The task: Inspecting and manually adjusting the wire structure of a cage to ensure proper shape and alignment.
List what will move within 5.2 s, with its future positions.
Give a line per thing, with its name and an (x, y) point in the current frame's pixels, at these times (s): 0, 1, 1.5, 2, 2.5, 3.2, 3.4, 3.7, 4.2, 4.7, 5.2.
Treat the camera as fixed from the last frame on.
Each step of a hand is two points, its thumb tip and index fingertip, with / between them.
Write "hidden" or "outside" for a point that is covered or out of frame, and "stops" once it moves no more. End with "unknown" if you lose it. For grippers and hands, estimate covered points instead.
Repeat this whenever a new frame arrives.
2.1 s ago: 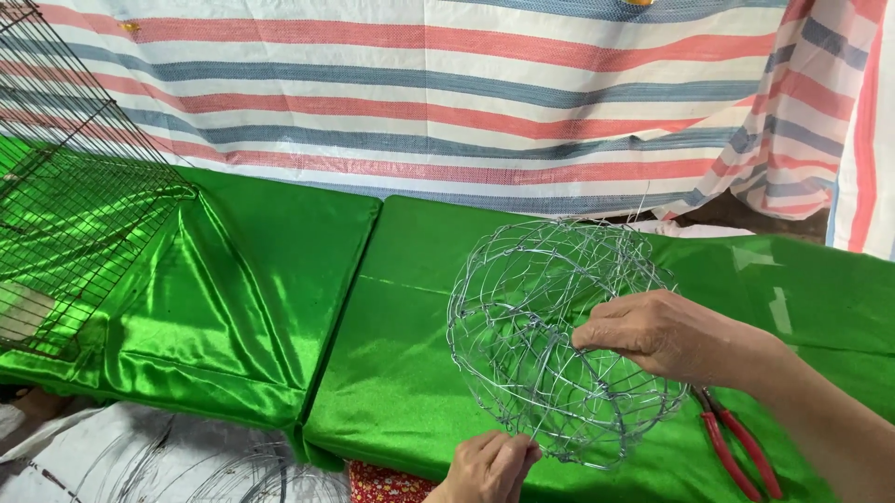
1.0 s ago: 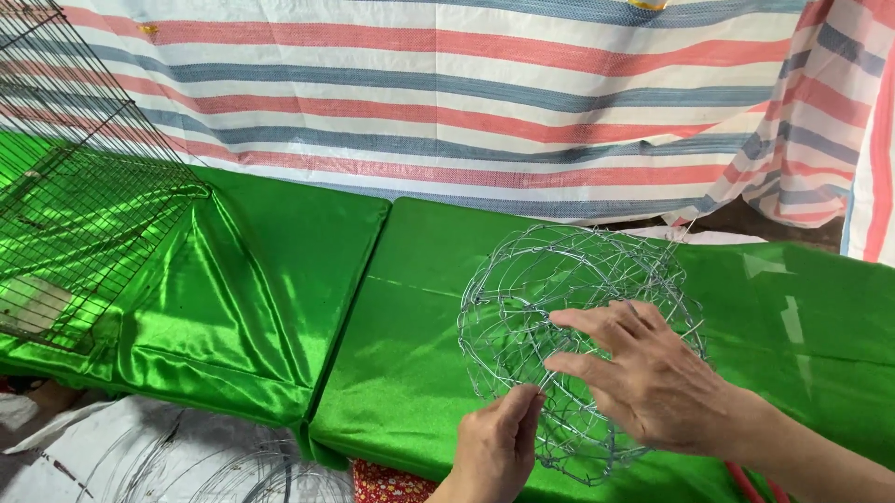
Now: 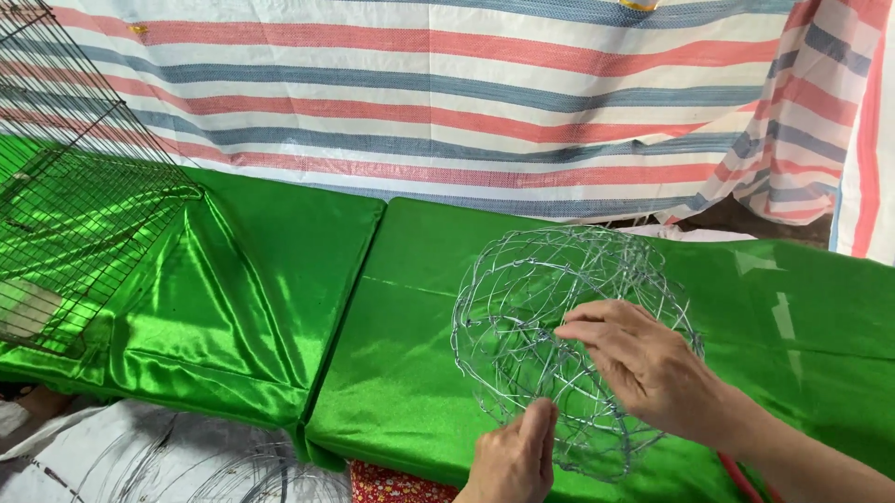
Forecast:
round silver wire cage frame: (575, 349) (562, 343) (559, 346) (560, 351) (553, 351) (556, 344) (550, 345) (554, 341) (566, 343) (574, 339) (581, 332)
left hand: (552, 422)/(552, 423) (508, 373)/(503, 358) (501, 389)/(502, 375) (471, 379)/(466, 347) (477, 380)/(478, 372) (500, 400)/(506, 409) (490, 406)/(513, 400) (524, 426)/(514, 394) (535, 423)/(527, 392) (532, 415)/(508, 389) (545, 404)/(514, 381)
right hand: (590, 355)/(562, 331) (599, 346)/(594, 311) (594, 347)/(588, 314) (621, 355)/(623, 321) (573, 349)/(568, 318) (589, 323)/(583, 299) (597, 318)/(594, 301) (610, 310)/(604, 296) (527, 409)/(530, 387) (548, 390)/(558, 378) (562, 378)/(571, 369)

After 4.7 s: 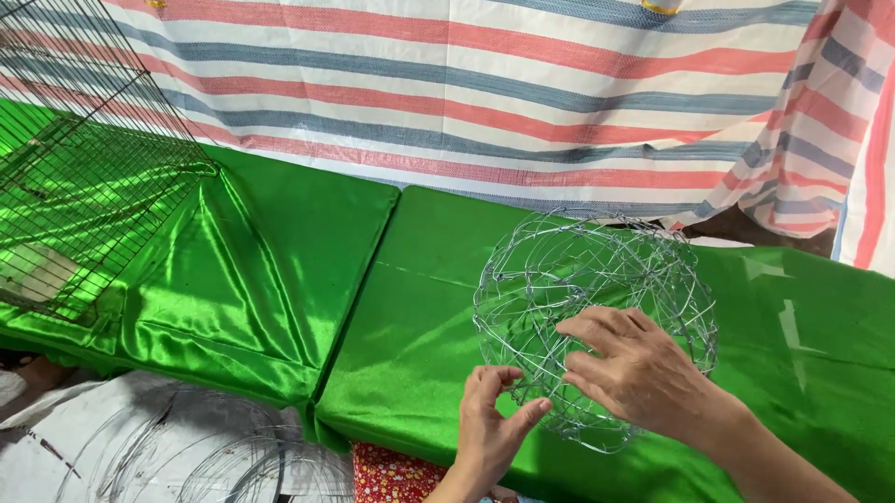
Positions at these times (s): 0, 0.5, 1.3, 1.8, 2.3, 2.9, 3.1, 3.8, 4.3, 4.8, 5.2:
round silver wire cage frame: (596, 328) (601, 322) (607, 308) (624, 281) (639, 288) (638, 289) (637, 289) (637, 290) (633, 291) (622, 297) (617, 307)
left hand: (547, 403)/(522, 377) (560, 393)/(530, 369) (590, 375)/(577, 381) (617, 338)/(586, 348) (636, 355)/(598, 365) (625, 348)/(599, 365) (627, 347)/(602, 364) (625, 349)/(603, 369) (618, 351)/(602, 370) (606, 353)/(598, 377) (597, 365)/(587, 386)
right hand: (568, 377)/(577, 366) (581, 366)/(590, 358) (603, 344)/(601, 321) (636, 387)/(627, 365) (631, 384)/(639, 390) (623, 386)/(635, 369) (626, 385)/(637, 377) (642, 371)/(632, 384) (630, 368)/(627, 383) (633, 363)/(625, 342) (602, 376)/(600, 374)

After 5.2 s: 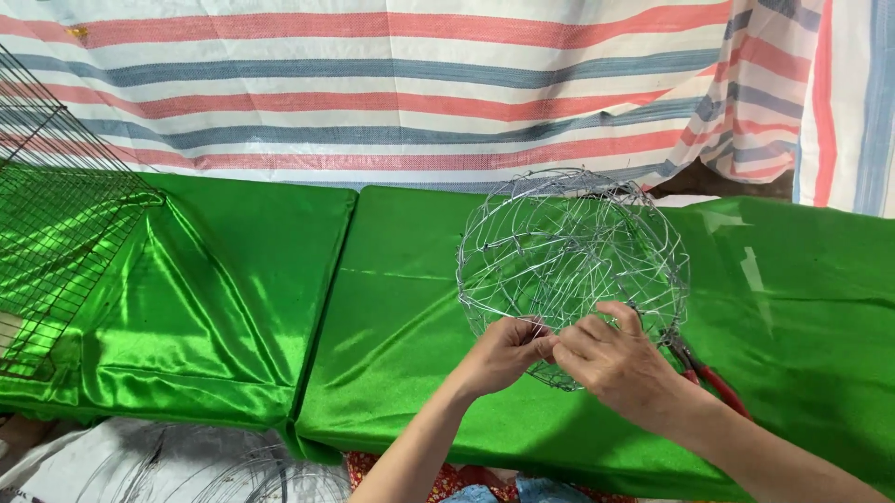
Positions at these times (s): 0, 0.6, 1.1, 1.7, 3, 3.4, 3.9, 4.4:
round silver wire cage frame: (573, 278) (560, 280) (552, 280) (552, 285) (531, 296) (480, 305) (465, 307) (470, 305)
left hand: (560, 339)/(554, 360) (533, 344)/(530, 345) (520, 366)/(513, 363) (528, 359)/(516, 354) (510, 334)/(503, 339) (432, 359)/(439, 364) (444, 383)/(446, 367) (449, 383)/(451, 371)
right hand: (568, 348)/(565, 347) (601, 337)/(615, 310) (577, 332)/(587, 308) (571, 342)/(573, 326) (478, 437)/(475, 420) (493, 427)/(498, 414) (502, 391)/(507, 357) (479, 394)/(478, 361)

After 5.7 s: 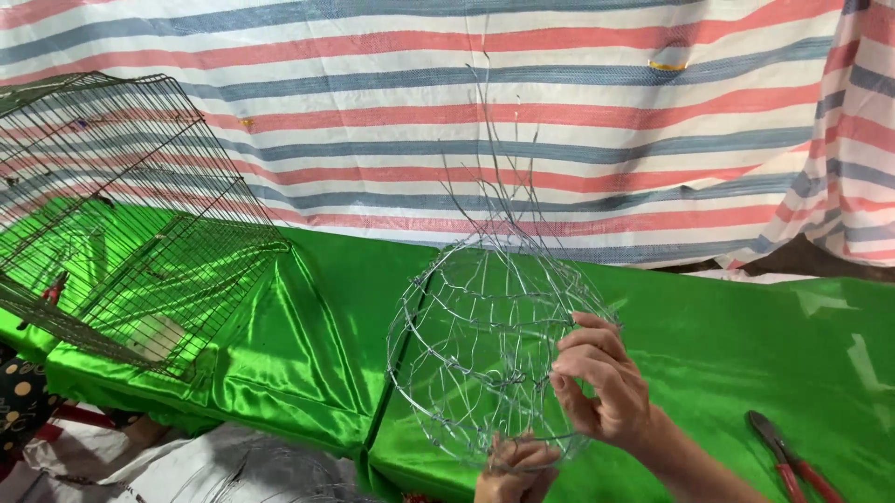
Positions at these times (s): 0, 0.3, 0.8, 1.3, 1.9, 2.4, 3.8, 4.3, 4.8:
round silver wire cage frame: (501, 349) (502, 335) (511, 331) (512, 334) (510, 331) (512, 329) (547, 268) (589, 312) (630, 355)
left hand: (555, 472)/(555, 455) (562, 457)/(554, 449) (531, 367)/(521, 341) (529, 374)/(528, 354) (527, 366)/(521, 341) (516, 366)/(513, 339) (414, 320)/(400, 294) (469, 288)/(453, 268) (444, 259)/(439, 255)
right hand: (551, 380)/(555, 377) (540, 369)/(542, 363) (546, 370)/(558, 357) (550, 364)/(557, 351) (562, 399)/(573, 384) (574, 376)/(579, 371) (612, 270)/(615, 271) unknown

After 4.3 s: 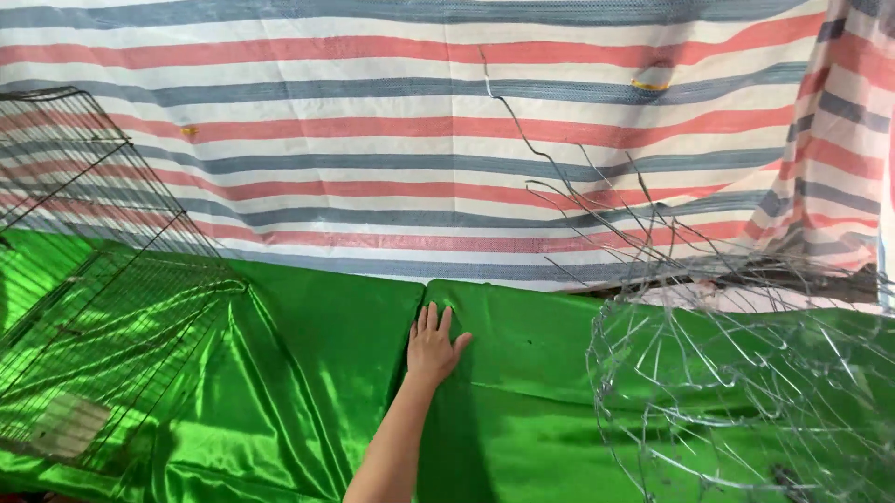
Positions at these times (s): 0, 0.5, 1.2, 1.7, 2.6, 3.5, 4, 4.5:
round silver wire cage frame: (654, 398) (698, 444) outside outside outside outside outside outside
left hand: (469, 335)/(448, 310) (441, 305)/(433, 297) (362, 432)/(315, 379) outside outside outside outside/(705, 491) outside/(714, 495)

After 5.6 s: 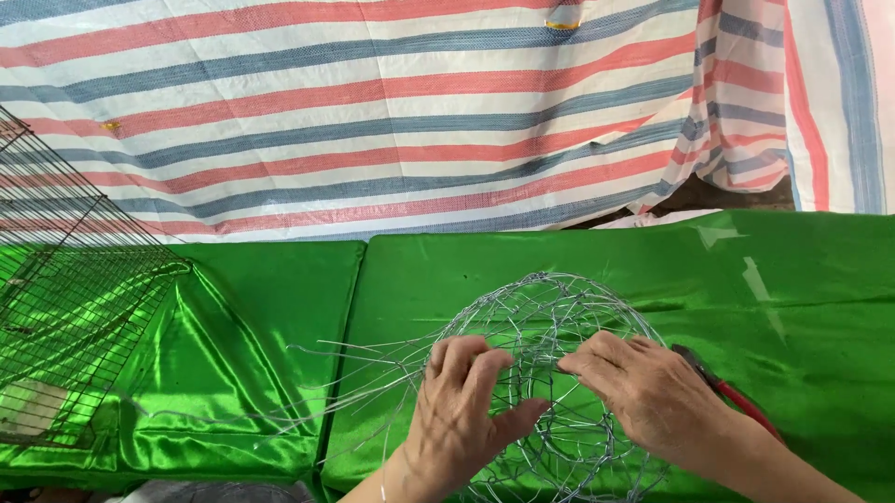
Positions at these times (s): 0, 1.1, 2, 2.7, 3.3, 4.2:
round silver wire cage frame: (545, 394) (518, 356) (501, 353) (502, 356) (503, 350) (506, 333)
left hand: (544, 403)/(511, 361) (537, 304)/(547, 290) (499, 366)/(494, 374) (517, 366)/(497, 375) (540, 417)/(486, 377) (494, 389)/(480, 371)
right hand: (592, 381)/(563, 361) (563, 354)/(563, 329) (540, 363)/(528, 329) (538, 371)/(528, 337) (547, 364)/(543, 327) (513, 381)/(509, 321)

